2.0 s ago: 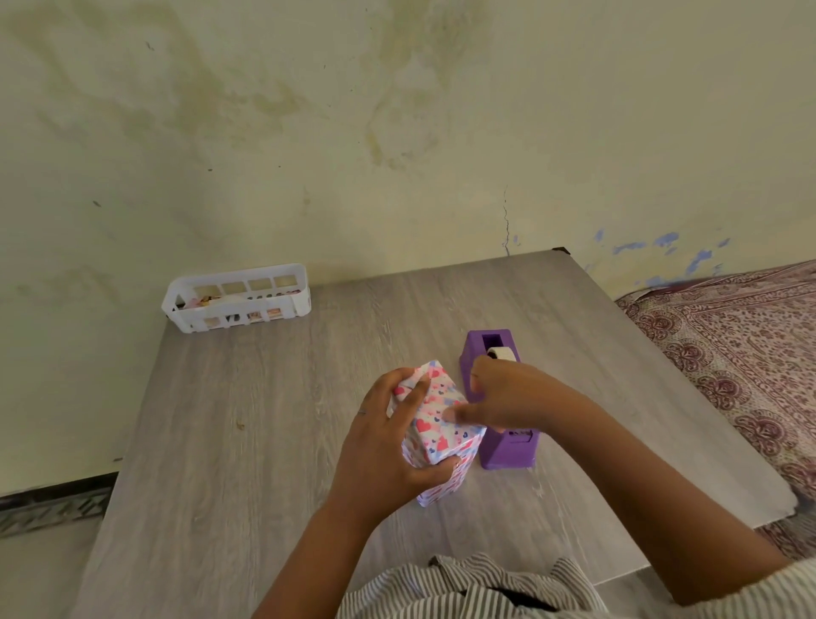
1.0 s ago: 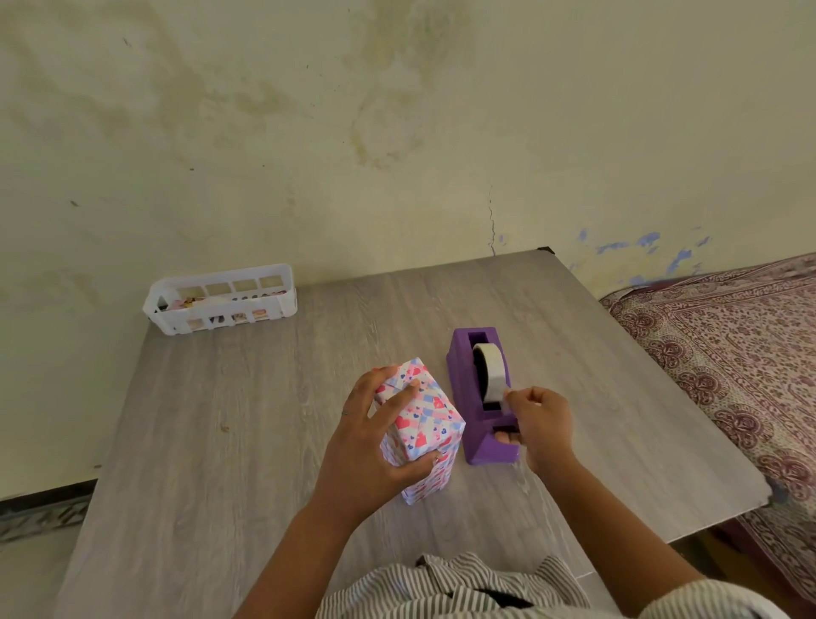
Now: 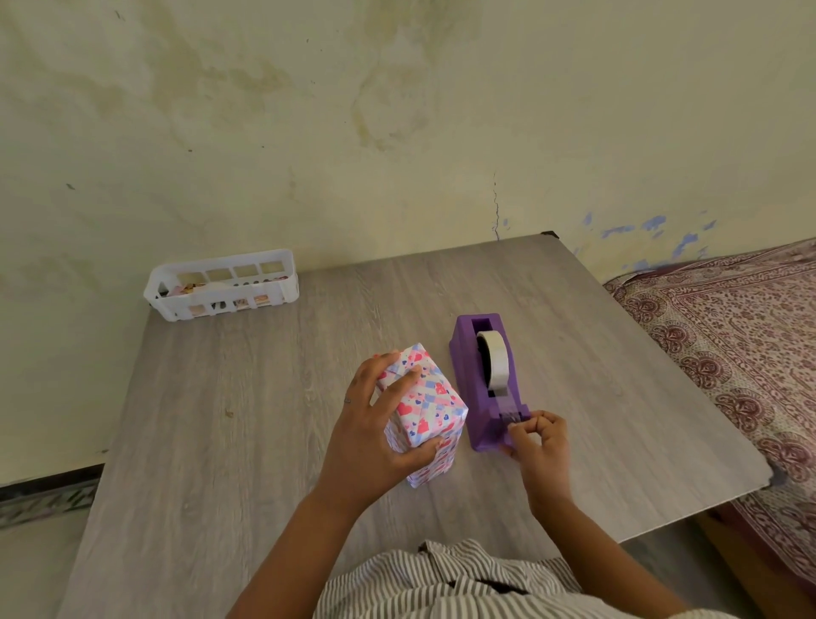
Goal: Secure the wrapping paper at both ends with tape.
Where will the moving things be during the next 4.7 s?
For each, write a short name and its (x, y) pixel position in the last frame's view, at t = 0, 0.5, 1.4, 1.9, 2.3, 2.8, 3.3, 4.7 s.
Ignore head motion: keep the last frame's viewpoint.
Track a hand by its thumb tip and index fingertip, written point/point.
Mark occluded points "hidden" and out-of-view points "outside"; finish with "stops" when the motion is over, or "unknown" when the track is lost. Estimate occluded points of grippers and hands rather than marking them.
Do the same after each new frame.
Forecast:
piece of clear tape: hidden (518, 421) (490, 363) (417, 356) (406, 360) hidden hidden hidden
left hand: (439, 437)/(415, 368) (438, 437)/(409, 366) (436, 442)/(385, 358) (441, 435)/(390, 354) (444, 435)/(393, 351) (455, 443)/(398, 351) stops
right hand: (508, 428)/(511, 434) (517, 430)/(519, 434) (494, 373)/(482, 352) (409, 351)/(420, 291) (399, 351)/(422, 359) (449, 377)/(445, 384) (509, 396)/(508, 412) (510, 397)/(506, 404)

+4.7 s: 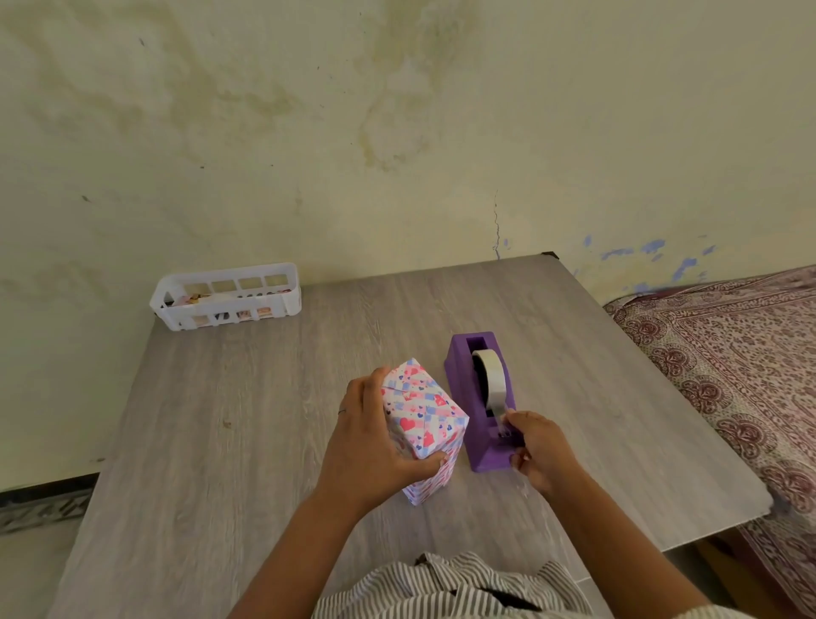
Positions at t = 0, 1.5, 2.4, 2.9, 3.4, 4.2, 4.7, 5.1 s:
piece of clear tape: hidden (512, 436) (516, 462) (477, 403) (389, 382) hidden hidden hidden
left hand: (445, 459)/(390, 368) (444, 458)/(391, 368) (444, 458)/(388, 369) (445, 459)/(380, 368) (439, 446)/(388, 381) (450, 452)/(386, 365) (448, 467)/(375, 386) (381, 441)/(323, 413)
right hand: (507, 414)/(502, 422) (507, 435)/(515, 445) (521, 468)/(520, 485) (475, 392)/(501, 323) (381, 374)/(382, 327) (432, 401)/(444, 389) (409, 410)/(432, 345) (467, 417)/(478, 381)

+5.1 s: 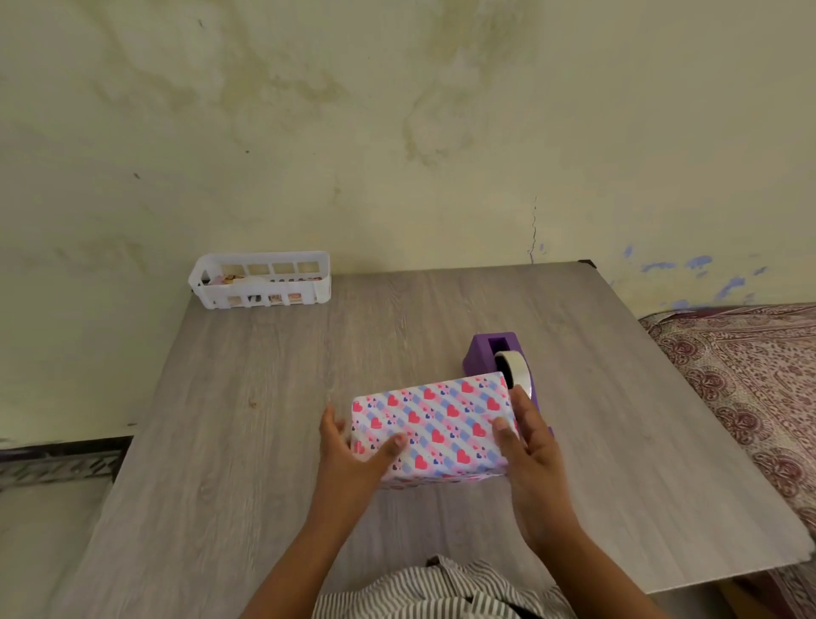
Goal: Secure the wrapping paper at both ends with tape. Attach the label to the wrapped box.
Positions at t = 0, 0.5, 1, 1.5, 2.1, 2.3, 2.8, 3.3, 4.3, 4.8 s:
box wrapped in heart-patterned paper: (435, 430) (432, 423) (403, 426) (429, 438) (424, 454) (427, 450) (441, 444) (436, 453) (451, 443) (451, 443)
white plastic basket: (260, 279) (260, 279) (260, 279) (260, 279) (260, 279) (260, 279) (260, 279) (260, 279) (261, 274) (260, 345)
left hand: (404, 439)/(347, 405) (377, 418)/(373, 401) (399, 426)/(395, 408) (363, 404)/(363, 407) (384, 464)/(360, 428) (390, 461)/(364, 420) (418, 455)/(380, 420) (402, 462)/(374, 439) (227, 306)/(237, 280) (238, 396)/(249, 371)
right hand: (495, 424)/(508, 388) (469, 465)/(498, 409) (434, 482)/(442, 421) (480, 401)/(484, 396) (480, 452)/(478, 453) (483, 456)/(484, 450) (501, 443)/(500, 431) (496, 456)/(504, 426) (308, 296)/(296, 279) (335, 342)/(328, 345)

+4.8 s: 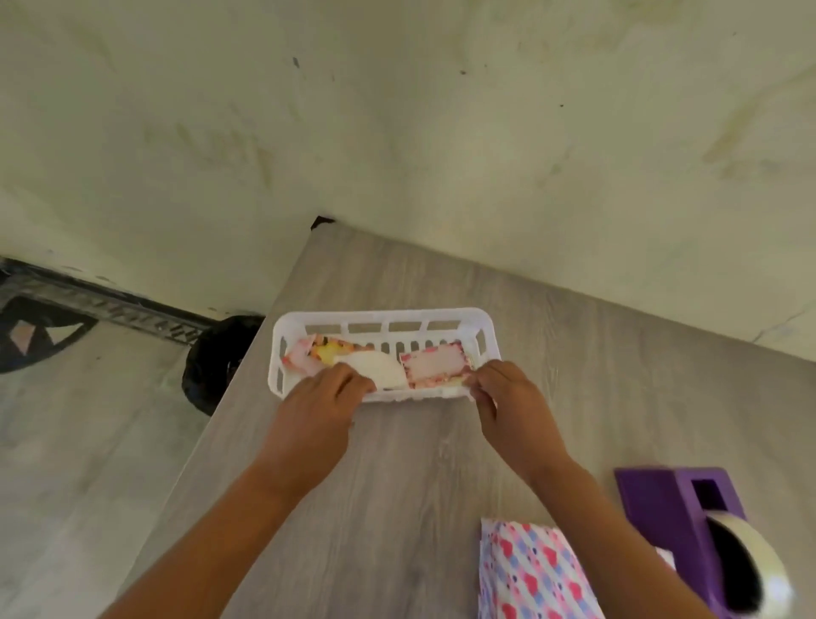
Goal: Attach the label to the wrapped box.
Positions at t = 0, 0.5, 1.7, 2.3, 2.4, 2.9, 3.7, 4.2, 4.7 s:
white plastic basket: (384, 355) (368, 524) (373, 516) stops
cream floral gift label: hidden hidden hidden hidden hidden (368, 557) (522, 607) outside outside
left hand: (343, 417)/(365, 392) (351, 618)/(367, 592) (320, 543)/(347, 531) (330, 538)/(337, 539) (345, 542)/(332, 559) (368, 546)/(352, 521) (512, 613)/(518, 618) outside/(570, 589) outside
right hand: (478, 391)/(469, 392) (477, 521)/(462, 523) (365, 579)/(368, 510) (414, 507)/(402, 511) (436, 491)/(420, 494) (387, 525)/(394, 483) (537, 587)/(543, 546) (606, 611)/outside outside

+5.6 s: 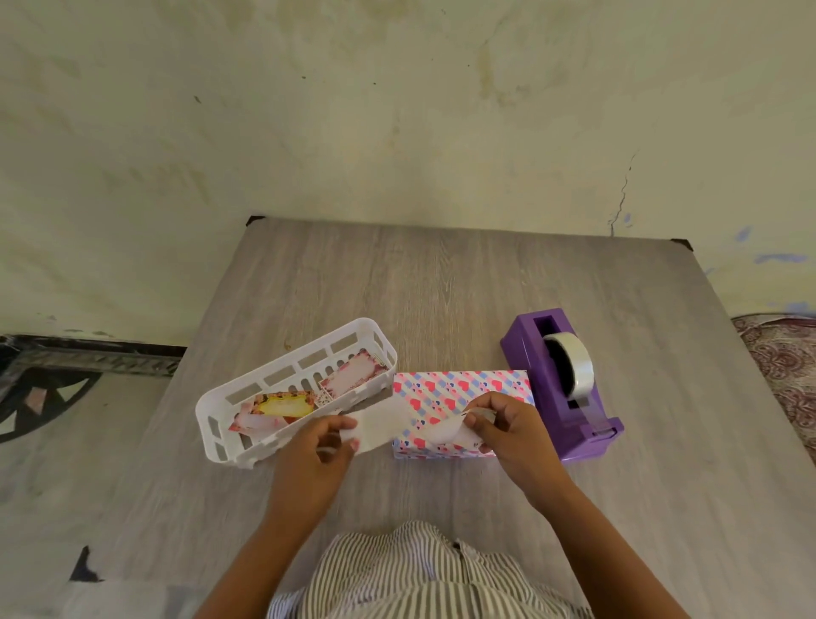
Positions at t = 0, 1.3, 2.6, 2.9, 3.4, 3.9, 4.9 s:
cream floral gift label: (454, 430) (460, 409) stops
white label backing paper: (376, 424) (345, 435) stops
left hand: (354, 438)/(354, 421) (434, 382)/(432, 384) (434, 424)/(418, 397) (436, 436)/(416, 410) (438, 429)/(413, 412) (439, 414)/(436, 368) (438, 395)/(431, 374)
right hand: (466, 415)/(463, 419) (483, 386)/(489, 398) (463, 378)/(490, 344) (487, 371)/(492, 343) (488, 399)/(511, 366) (482, 405)/(499, 363) (478, 405)/(495, 363)

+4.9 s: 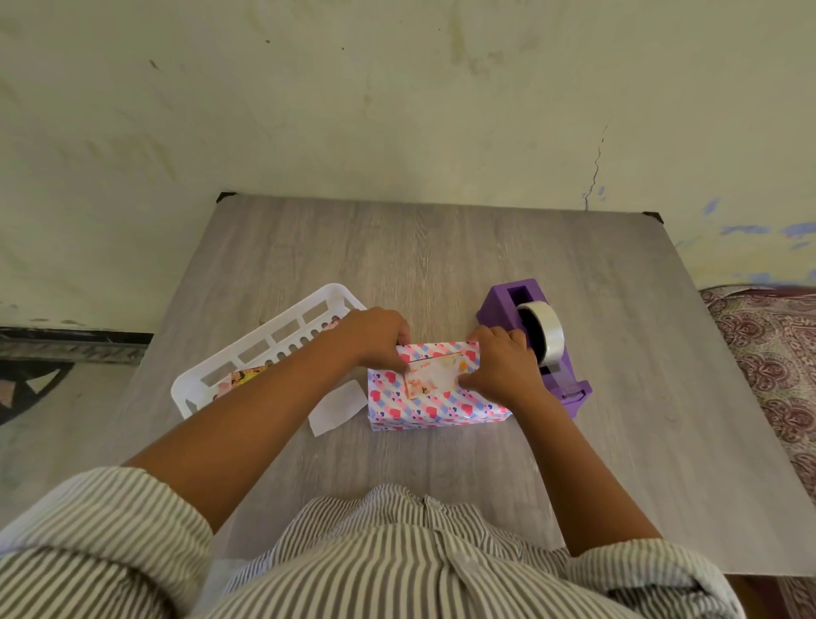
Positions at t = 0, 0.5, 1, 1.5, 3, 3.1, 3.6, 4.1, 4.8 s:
box wrapped in heart-patterned paper: (437, 385) (434, 387) (432, 403) (431, 401) (429, 397) (429, 396) (432, 395) (428, 398) (436, 391)
cream floral gift label: (433, 375) (432, 374) (434, 391) (451, 392) (411, 391) (421, 391) (427, 388) (426, 389) (432, 381)
left hand: (415, 366)/(408, 347) (422, 397)/(415, 346) (424, 407)/(427, 345) (465, 445)/(443, 377) (412, 416)/(382, 389) (407, 416)/(380, 390) (394, 407)/(383, 391) (395, 414)/(397, 373) (377, 402)/(371, 378)
right hand: (454, 374)/(470, 334) (430, 384)/(467, 335) (454, 405)/(477, 359) (457, 378)/(476, 361) (396, 365)/(426, 324) (419, 363)/(447, 325) (458, 364)/(469, 335) (456, 393)/(463, 339) (474, 409)/(491, 387)

